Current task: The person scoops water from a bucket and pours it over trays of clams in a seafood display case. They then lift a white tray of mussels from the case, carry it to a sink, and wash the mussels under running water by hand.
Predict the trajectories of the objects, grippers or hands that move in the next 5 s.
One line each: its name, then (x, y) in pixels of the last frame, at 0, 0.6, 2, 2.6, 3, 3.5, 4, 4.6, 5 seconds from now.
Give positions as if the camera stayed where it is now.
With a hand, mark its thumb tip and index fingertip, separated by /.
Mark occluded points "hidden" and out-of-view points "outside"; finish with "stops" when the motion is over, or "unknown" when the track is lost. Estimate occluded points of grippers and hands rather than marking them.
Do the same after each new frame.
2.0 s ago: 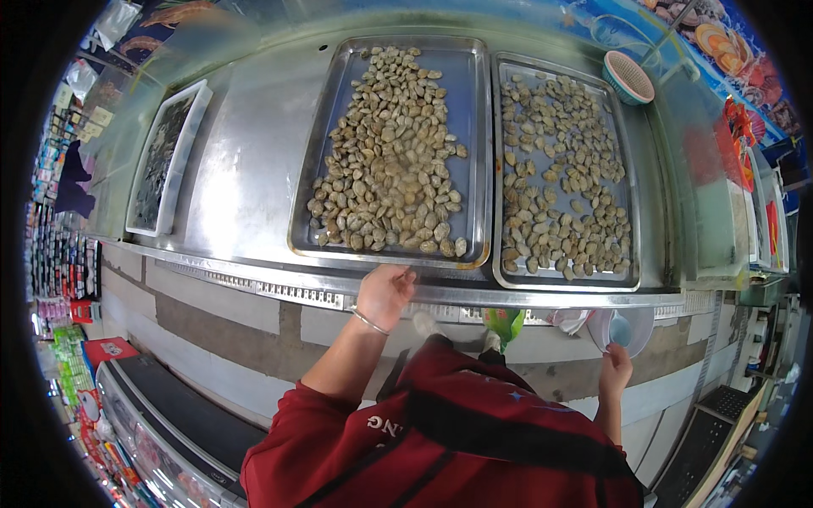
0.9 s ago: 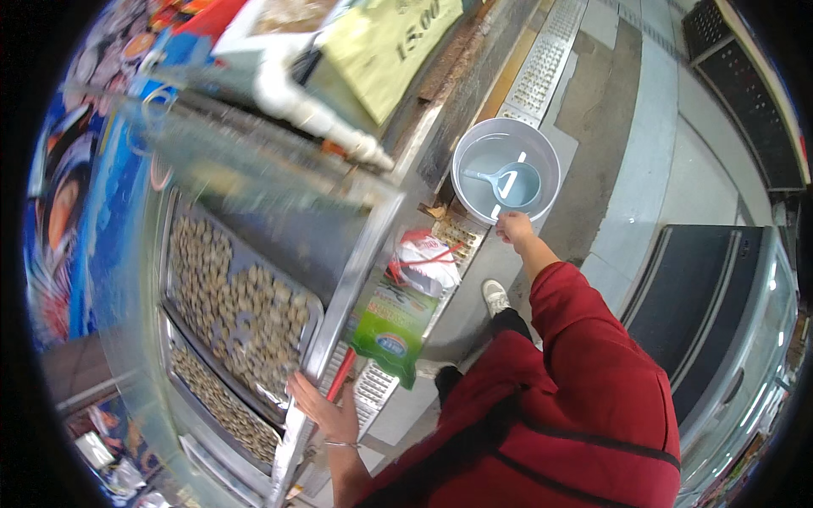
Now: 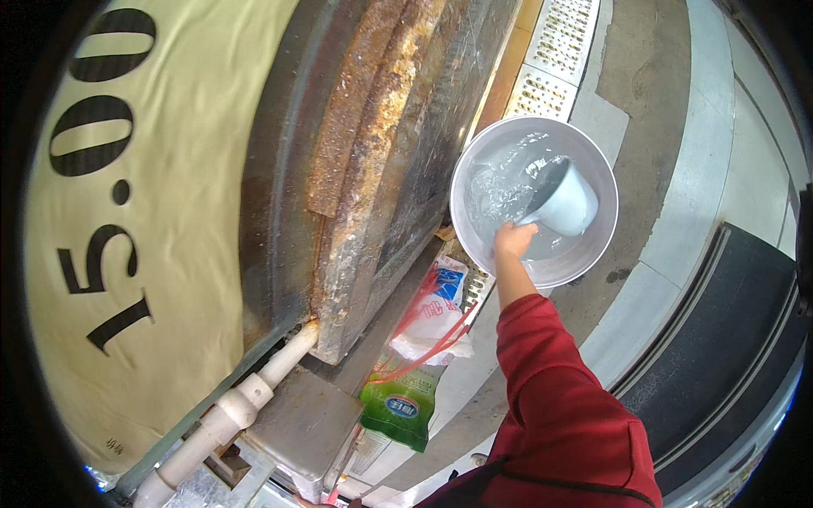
light blue plastic water scoop: (563, 201) (532, 192) outside outside outside outside outside (585, 266) (534, 183)
left hand: (352, 488)/(299, 484) (357, 502)/(304, 502) outside outside outside unknown
right hand: (507, 216)/(518, 220) (533, 235)/(543, 235) outside outside outside outside outside (583, 324)/(595, 305) (539, 225)/(549, 213)

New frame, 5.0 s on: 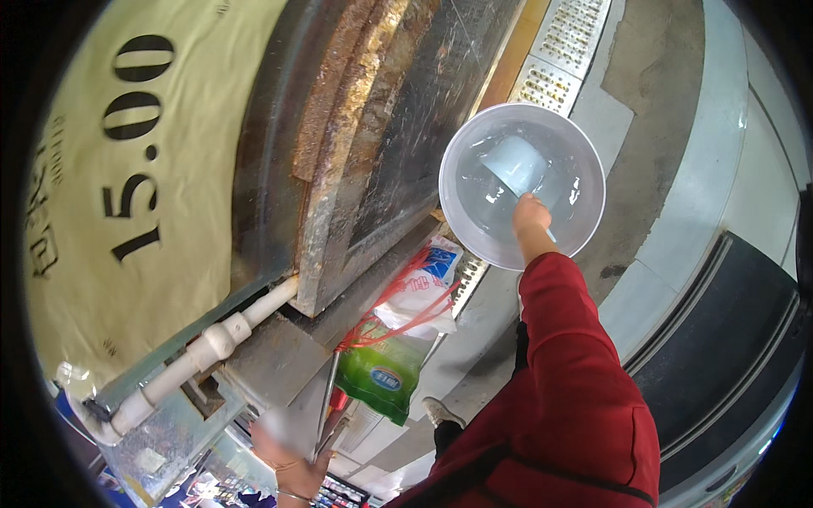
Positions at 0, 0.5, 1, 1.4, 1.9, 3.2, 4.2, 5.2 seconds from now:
light blue plastic water scoop: (517, 168) (494, 180) (496, 395) outside outside (225, 471) (218, 466) outside
pile of brown clams: (277, 427) (277, 427) (277, 427) (277, 427) (275, 432) (273, 420) (268, 407) (258, 425)
left hand: (328, 458)/(278, 421) (320, 478)/(250, 450) outside/(250, 491) outside (288, 503)/(276, 499) (266, 477)/(256, 471) (231, 444)/(224, 437) (240, 459)/(230, 450)
right hand: (520, 209)/(531, 198) (510, 227)/(517, 222) (523, 449)/(536, 438) outside outside (237, 478)/(231, 475) (236, 479)/(233, 476) outside

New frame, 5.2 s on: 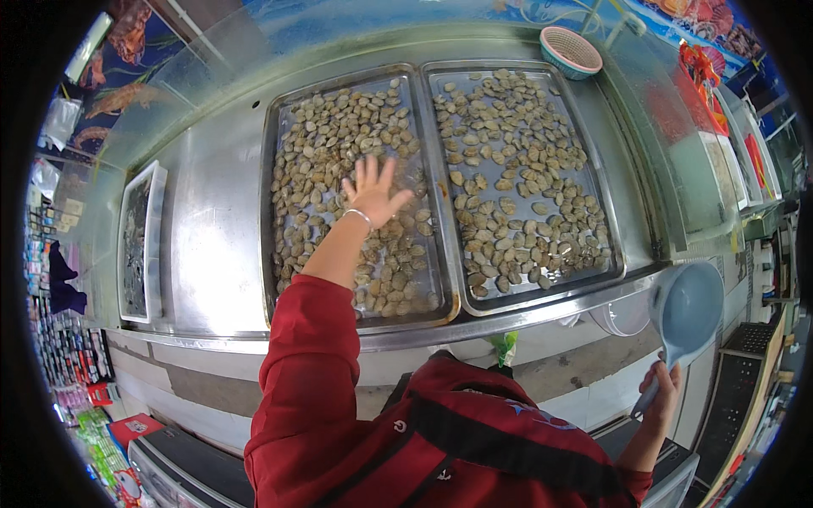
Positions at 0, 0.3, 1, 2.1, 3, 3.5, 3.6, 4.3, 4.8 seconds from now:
light blue plastic water scoop: (686, 315) (721, 332) (659, 287) (722, 344) (526, 262) (333, 296) (293, 300) (286, 180) (422, 123)
pile of brown clams: (351, 197) (397, 181) (344, 214) (344, 214) (344, 214) (344, 230) (345, 227) (355, 206) (353, 200)
left hand: (409, 191)/(389, 159) (472, 188)/(441, 170) (588, 283)/(570, 272) (518, 330)/(484, 309) (269, 359)/(255, 346) (282, 324)/(262, 302) (284, 314)/(263, 294) (287, 222)/(267, 201) unknown
right hand: (660, 365)/(659, 358) (695, 350)/(694, 351) (639, 299)/(637, 298) (701, 387)/(704, 370) (541, 321)/(553, 285) (400, 369)/(413, 317) (365, 367)/(371, 314) (342, 245)/(353, 199) (464, 197)/(476, 167)

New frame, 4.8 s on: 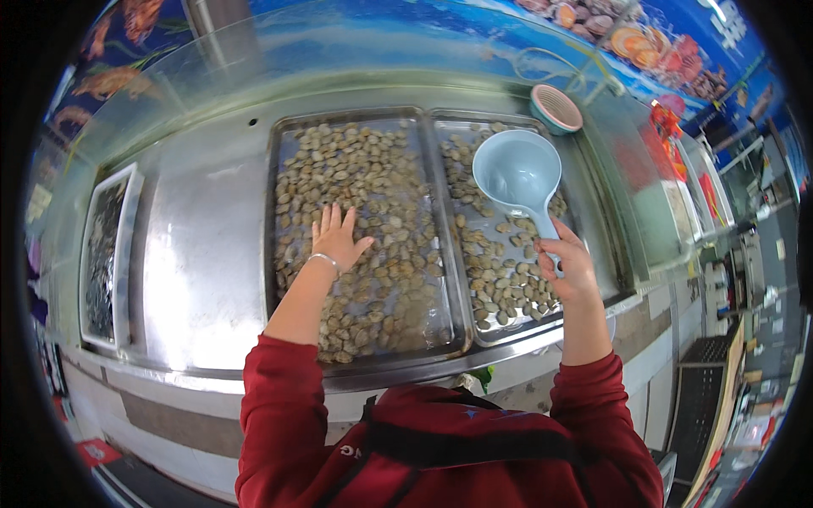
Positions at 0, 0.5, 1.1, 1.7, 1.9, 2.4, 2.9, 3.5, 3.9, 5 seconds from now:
light blue plastic water scoop: (518, 178) (621, 201) (683, 322) (631, 347) (622, 370) hidden hidden hidden hidden hidden
white plastic tray of mussels: (110, 257) (110, 257) (110, 257) (110, 257) (110, 257) (110, 257) (110, 257) (107, 296) (95, 283) (94, 313)
pile of brown clams: (354, 235) (354, 229) (257, 231) stops
right hand: (543, 243)/(539, 218) (606, 264)/(613, 235) (658, 357)/(656, 348) (625, 358)/(622, 356) (575, 406)/(573, 400) outside (178, 480)/(174, 470) (102, 349)/(104, 340) (97, 334)/(99, 327) (93, 364)/(94, 353)

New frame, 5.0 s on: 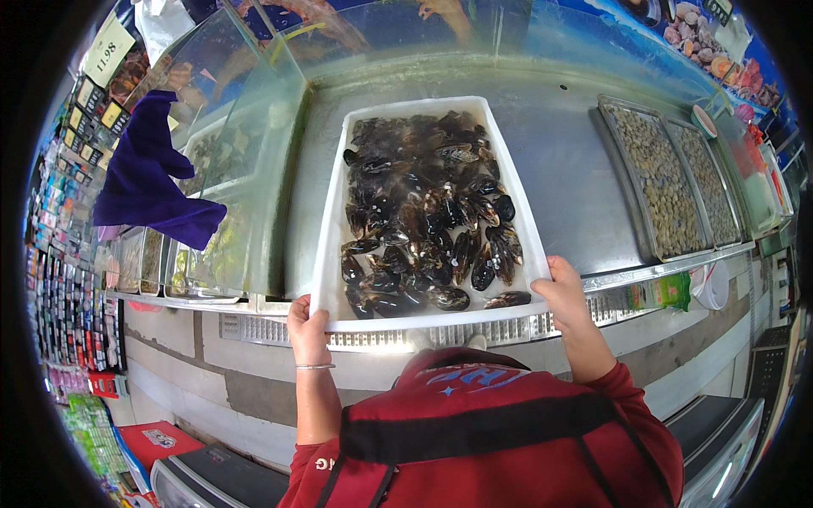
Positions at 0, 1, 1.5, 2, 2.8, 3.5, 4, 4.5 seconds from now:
white plastic tray of mussels: (427, 213) (501, 211) (504, 209) (509, 210) (519, 201) (525, 197) (525, 195) (507, 208)
left hand: (322, 310)/(317, 297) (359, 281)/(360, 275) (352, 279)/(357, 273) (329, 272)/(343, 261) (311, 258)/(328, 250) (297, 251)/(324, 236) (287, 243)/(305, 240) (338, 272)/(361, 253)
right hand: (533, 285)/(532, 264) (628, 273)/(617, 257) (634, 262)/(620, 251) (656, 251)/(634, 241) (673, 225)/(659, 220) (681, 220)/(672, 218) (675, 211)/(673, 216) (651, 246)/(635, 234)

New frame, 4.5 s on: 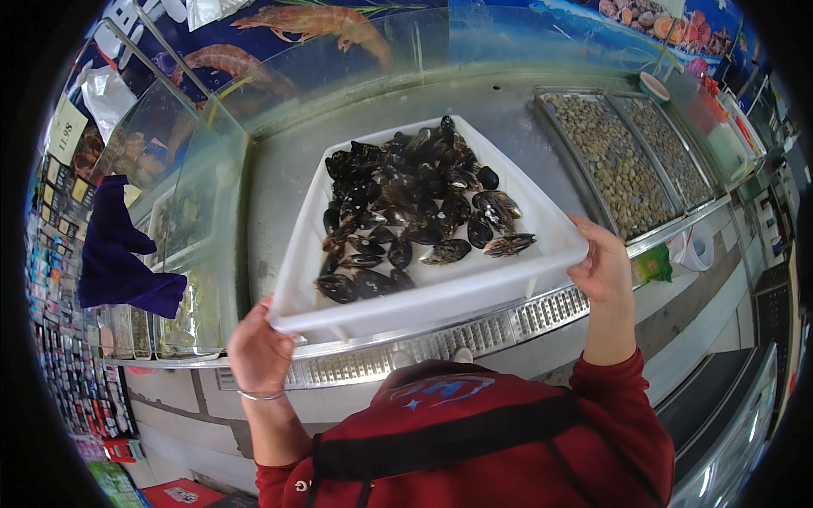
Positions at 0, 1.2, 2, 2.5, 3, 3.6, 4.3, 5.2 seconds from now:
white plastic tray of mussels: (413, 225) (426, 151) (482, 199) (617, 349) (706, 429) (758, 324) (764, 283) (773, 284)
left hand: (255, 314)/(274, 295) (324, 92)/(331, 87) (526, 141)/(535, 141) (678, 323)/(675, 323) (752, 359)/(747, 361) (766, 245)/(765, 248) (767, 222)/(765, 226) (774, 235)/(773, 237)
right hand: (583, 225)/(561, 217) (472, 205)/(524, 209) (529, 291)/(549, 289) (595, 427)/(612, 425) (683, 484)/(687, 483) (742, 390)/(743, 395) (753, 362)/(754, 366) (766, 351)/(766, 353)

